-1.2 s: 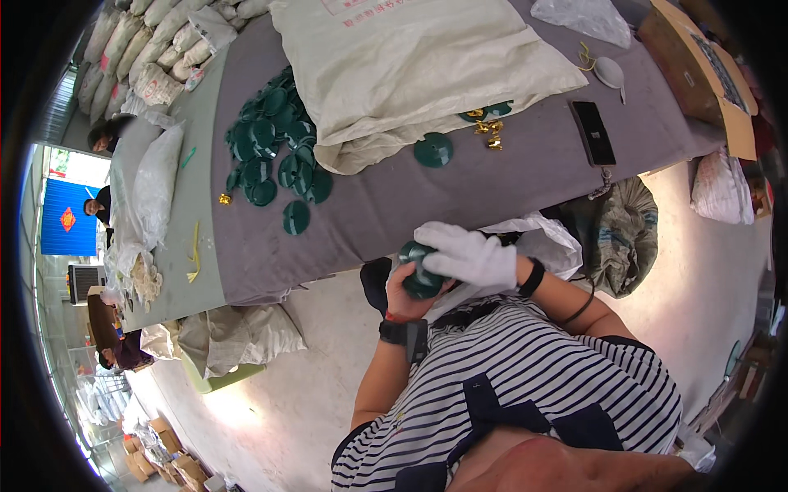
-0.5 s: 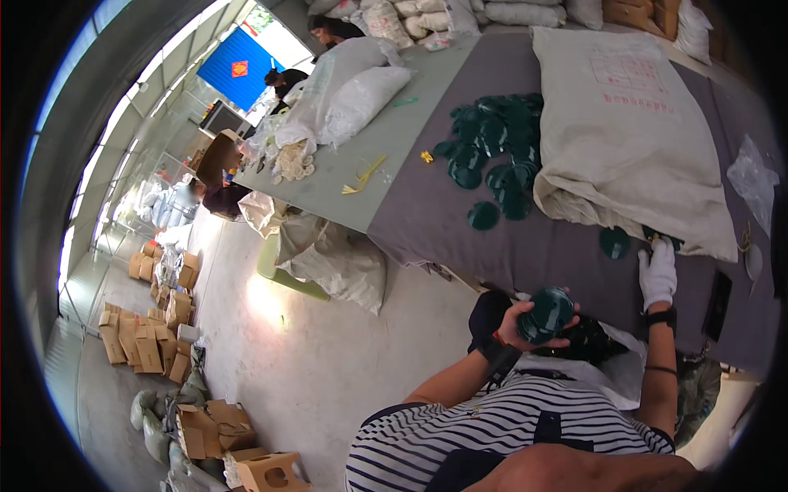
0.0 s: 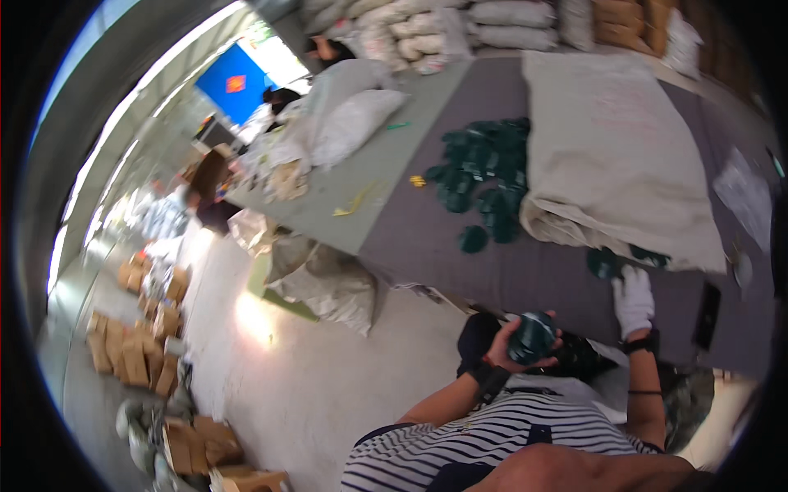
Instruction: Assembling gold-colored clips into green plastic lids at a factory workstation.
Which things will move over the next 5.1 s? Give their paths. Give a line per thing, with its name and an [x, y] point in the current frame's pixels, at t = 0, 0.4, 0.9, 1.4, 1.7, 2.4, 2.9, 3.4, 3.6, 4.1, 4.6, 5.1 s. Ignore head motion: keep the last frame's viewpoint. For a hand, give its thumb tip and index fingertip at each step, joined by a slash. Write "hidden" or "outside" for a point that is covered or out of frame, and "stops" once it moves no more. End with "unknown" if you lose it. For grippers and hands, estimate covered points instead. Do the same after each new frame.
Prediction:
stack of green plastic lids: [532, 337] [529, 335] [522, 340] [533, 333] [538, 336] [550, 341] [549, 345] [549, 358] [550, 359] [548, 367] [545, 353] [566, 348]
handful of gold clips: [646, 263] [646, 263] [619, 288] [612, 301] [607, 310] [588, 341] [586, 359] [570, 364] [575, 370] [586, 385] [608, 375] [608, 344]
left hand: [518, 317]/[554, 312] [514, 312]/[551, 313] [507, 317]/[545, 320] [517, 314]/[555, 307] [520, 322]/[560, 306] [558, 341]/[570, 316] [561, 361]/[569, 324] [562, 359]/[571, 344] [557, 377]/[571, 346] [554, 392]/[567, 342] [546, 366]/[546, 334] [576, 351]/[584, 334]
right hand: [622, 280]/[631, 265] [632, 271]/[642, 257] [623, 264]/[622, 260] [603, 296]/[616, 275] [622, 280]/[628, 271] [575, 355]/[575, 332] [576, 343]/[568, 350] [559, 383]/[571, 364] [562, 377]/[562, 378] [566, 378]/[553, 385] [619, 356]/[595, 363] [597, 358]/[594, 341]

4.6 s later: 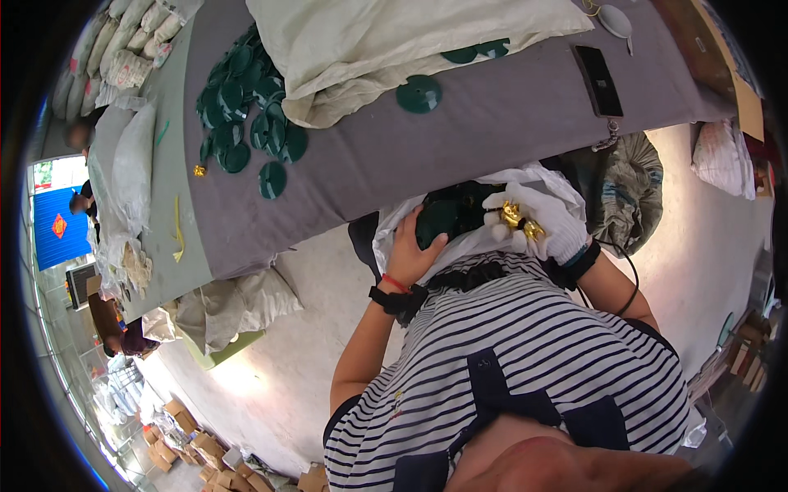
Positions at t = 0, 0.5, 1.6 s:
stack of green plastic lids: [436, 225] [446, 221] [450, 233]
handful of gold clips: [520, 221] [482, 202] hidden
left hand: [447, 238]/[422, 205] [458, 219]/[458, 189] [459, 192]/[467, 186]
right hand: [519, 185]/[495, 208] [489, 216]/[472, 195] [473, 219]/[461, 206]

